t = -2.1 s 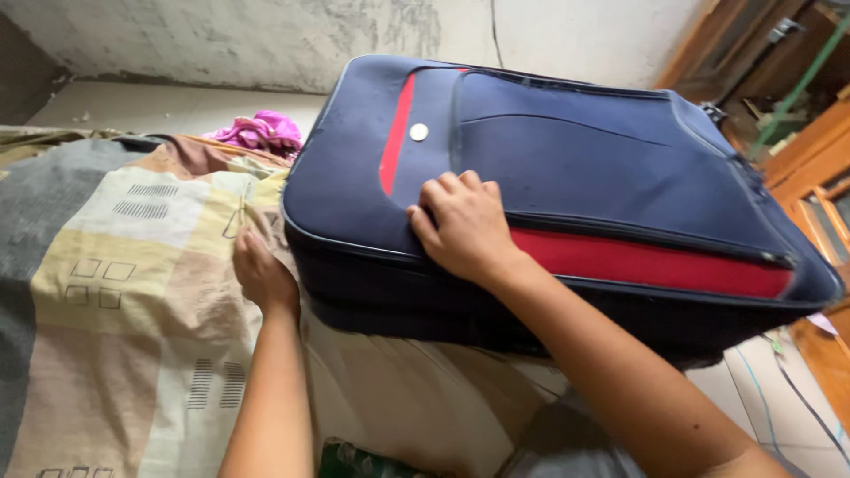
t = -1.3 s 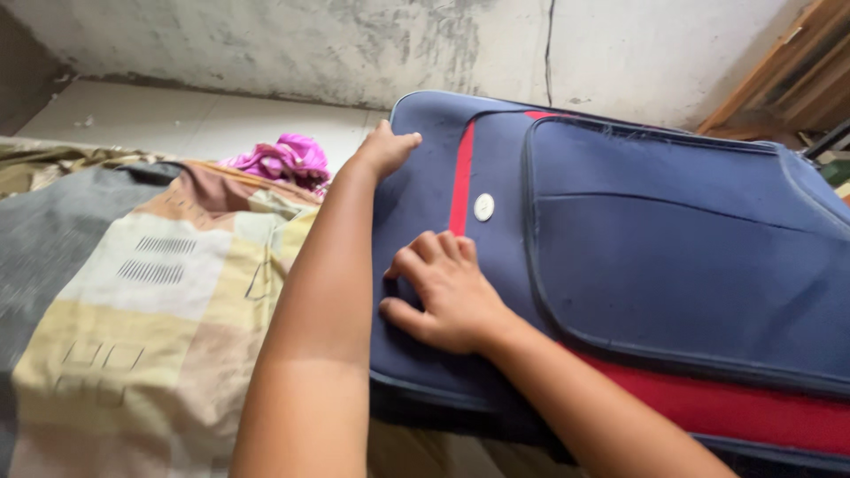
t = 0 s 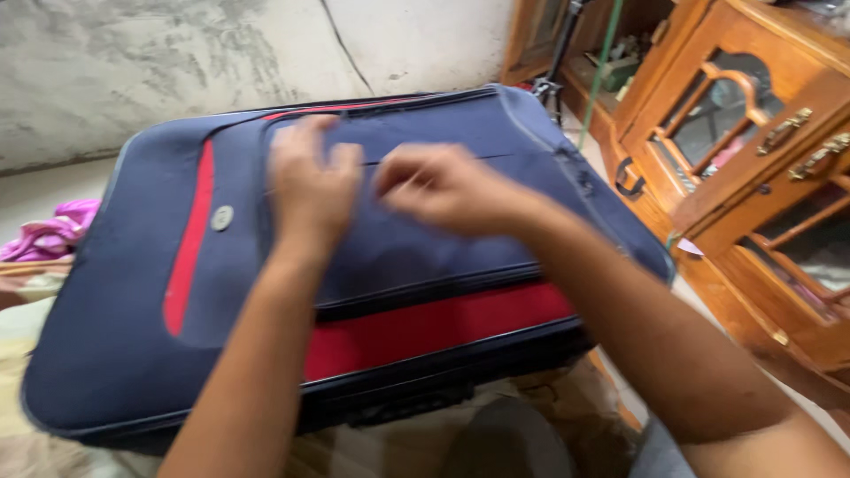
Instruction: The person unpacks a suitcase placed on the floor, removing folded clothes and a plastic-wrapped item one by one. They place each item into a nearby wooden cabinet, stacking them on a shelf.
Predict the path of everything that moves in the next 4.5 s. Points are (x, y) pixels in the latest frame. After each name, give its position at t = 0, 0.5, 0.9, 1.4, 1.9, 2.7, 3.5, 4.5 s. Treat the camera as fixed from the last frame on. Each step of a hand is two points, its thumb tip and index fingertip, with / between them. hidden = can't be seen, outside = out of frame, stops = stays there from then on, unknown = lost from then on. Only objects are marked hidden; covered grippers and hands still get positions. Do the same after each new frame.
left hand: (340, 153)/(328, 130) (550, 203)/(528, 173) (547, 206)/(527, 174) (547, 206)/(528, 174) (546, 210)/(526, 180) (567, 380)/(556, 374) (356, 396)/(369, 409) (39, 320)/(42, 331)
right hand: (403, 199)/(392, 196) (579, 154)/(568, 152) (546, 133)/(537, 122) (545, 134)/(545, 133) (632, 253)/(633, 254) (556, 391)/(556, 386) outside/(374, 476) (267, 402)/(262, 367)

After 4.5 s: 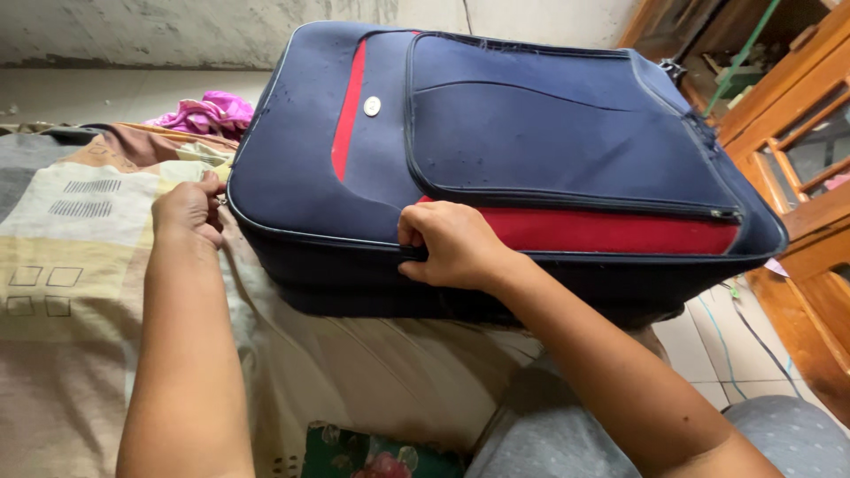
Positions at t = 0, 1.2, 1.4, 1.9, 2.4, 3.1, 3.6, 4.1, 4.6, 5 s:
navy and red suitcase: (498, 173) (498, 173) (498, 173) (498, 173) (498, 173) (498, 173) (498, 173) (501, 151) (494, 164) (493, 193)
left hand: (213, 169)/(215, 179) (248, 217)/(243, 202) (245, 216)/(242, 198) (243, 219)/(240, 205) (244, 221)/(239, 207) (273, 220)/(246, 211) (271, 222)/(248, 213) (270, 222)/(249, 214) (221, 158)/(188, 150) (167, 160)/(202, 121)
right hand: (407, 270)/(411, 241) (239, 207)/(242, 186) (235, 193)/(239, 179) (234, 184)/(224, 184) (225, 197)/(228, 188) (247, 115)/(245, 110) (263, 102)/(260, 100) (262, 116)/(267, 88) (484, 298)/(475, 267) (512, 293)/(519, 257)

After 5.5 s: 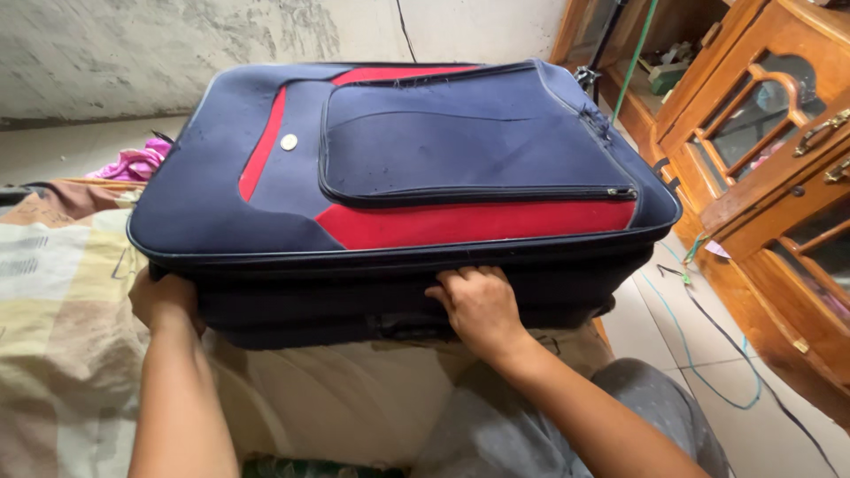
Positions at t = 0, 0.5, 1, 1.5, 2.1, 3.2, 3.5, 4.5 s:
navy and red suitcase: (412, 199) (417, 202) (412, 188) (408, 180) (408, 185) (390, 220) (392, 228) (424, 198)
left hand: (179, 261)/(178, 257) (207, 345)/(203, 334) (178, 196)/(186, 187) (178, 171)/(177, 177) (291, 202)/(260, 169) (312, 200)/(288, 195) (396, 221)/(382, 198) (180, 165)/(171, 144)
right hand: (428, 291)/(441, 284) (479, 319)/(504, 312) (313, 236)/(316, 211) (327, 241)/(338, 219) (318, 253)/(323, 231) (453, 31)/(447, 0) outside (451, 154)/(466, 108)

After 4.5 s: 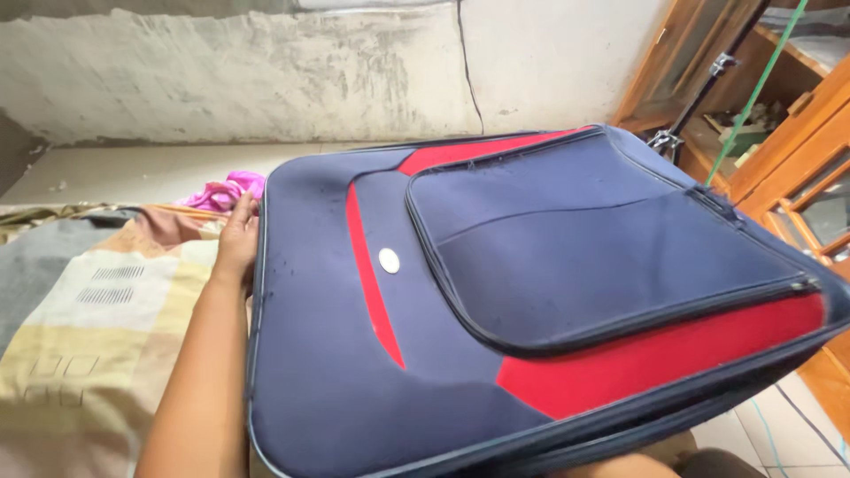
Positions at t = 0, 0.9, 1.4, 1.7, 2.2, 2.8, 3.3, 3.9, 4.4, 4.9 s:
navy and red suitcase: (531, 292) (506, 267) (505, 273) (502, 274) (502, 282) (575, 398) (673, 435) (541, 276) (521, 296) (521, 296)
left hand: (259, 214)/(253, 192) (264, 187)/(262, 184) (268, 183)/(267, 176) (279, 183)/(276, 175) (500, 398)/(464, 317) (466, 317)/(479, 291) unknown
right hand: (600, 273)/(617, 216) (461, 303)/(489, 284) (461, 302)/(492, 287) (458, 305)/(494, 294) (477, 289)/(490, 285) (677, 298)/(696, 260) (497, 108)/(538, 48) (441, 59)/(451, 11) (442, 162)/(450, 110) (446, 185)/(446, 167)

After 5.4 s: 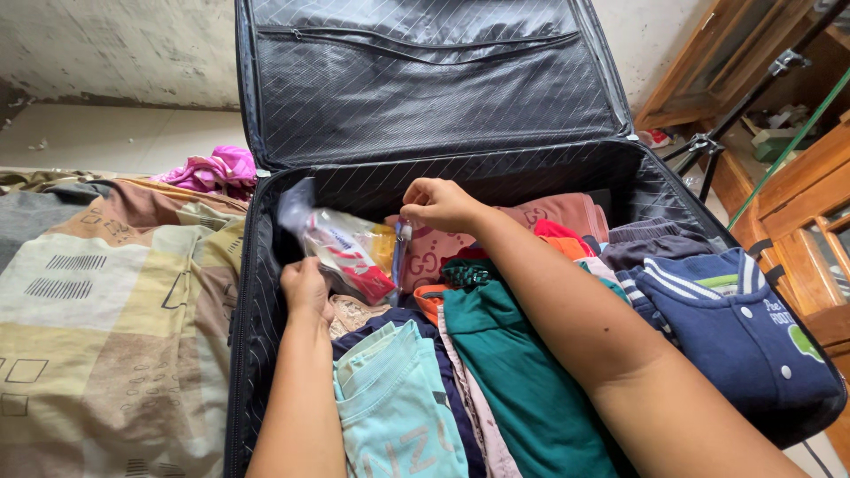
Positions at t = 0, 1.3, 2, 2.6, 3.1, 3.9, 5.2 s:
clear plastic bag of toiletries: (348, 252) (593, 147) outside outside outside outside outside
left hand: (318, 254)/(314, 257) (440, 179)/(406, 136) outside outside outside outside outside
right hand: (406, 215)/(410, 202) (704, 86)/(671, 83) outside outside outside outside outside

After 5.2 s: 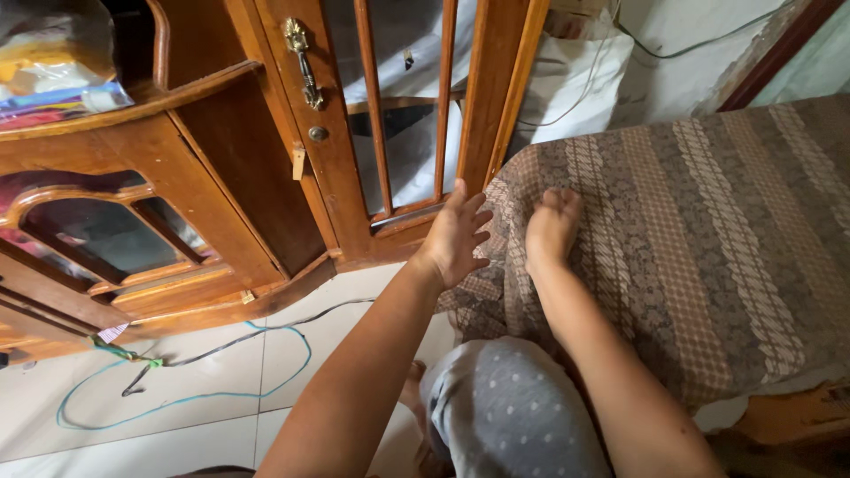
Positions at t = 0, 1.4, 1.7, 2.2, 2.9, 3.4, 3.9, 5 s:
tall wooden cabinet door with glass: (405, 100) (411, 93) (414, 98) (549, 148) (570, 180) hidden hidden hidden
left hand: (458, 177)/(481, 193) (175, 210)/(236, 197) (216, 212)/(269, 203) (365, 231)/(440, 259) (196, 235)/(281, 212) outside outside outside
right hand: (547, 195)/(556, 188) (285, 119)/(311, 74) (296, 91)/(325, 85) (321, 135)/(339, 116) (471, 98)/(491, 64) outside outside outside

